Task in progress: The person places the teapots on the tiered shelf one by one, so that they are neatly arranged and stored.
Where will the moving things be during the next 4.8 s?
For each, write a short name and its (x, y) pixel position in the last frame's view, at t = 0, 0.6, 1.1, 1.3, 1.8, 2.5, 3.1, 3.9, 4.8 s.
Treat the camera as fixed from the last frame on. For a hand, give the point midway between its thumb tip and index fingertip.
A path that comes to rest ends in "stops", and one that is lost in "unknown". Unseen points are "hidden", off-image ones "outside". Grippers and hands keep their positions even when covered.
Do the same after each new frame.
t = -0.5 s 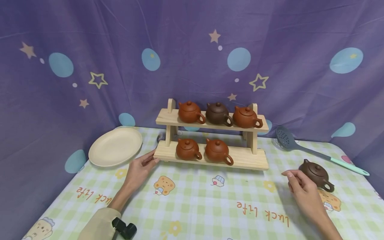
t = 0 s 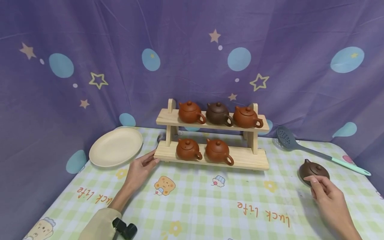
right hand: (303, 178) (324, 183) (331, 182) (335, 183) (335, 185) (328, 186) (325, 185) (326, 185) (321, 186)

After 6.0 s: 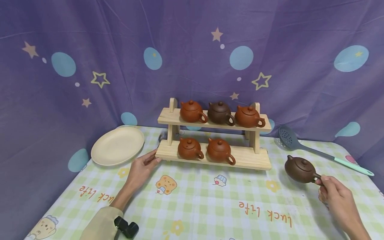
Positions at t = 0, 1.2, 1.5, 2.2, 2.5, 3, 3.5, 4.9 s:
dark brown clay teapot: (301, 169) (281, 163) (276, 162) (264, 160) (260, 158) (255, 156) (251, 154) (248, 152)
right hand: (314, 181) (295, 172) (290, 171) (278, 167) (273, 166) (267, 164) (262, 162) (256, 160)

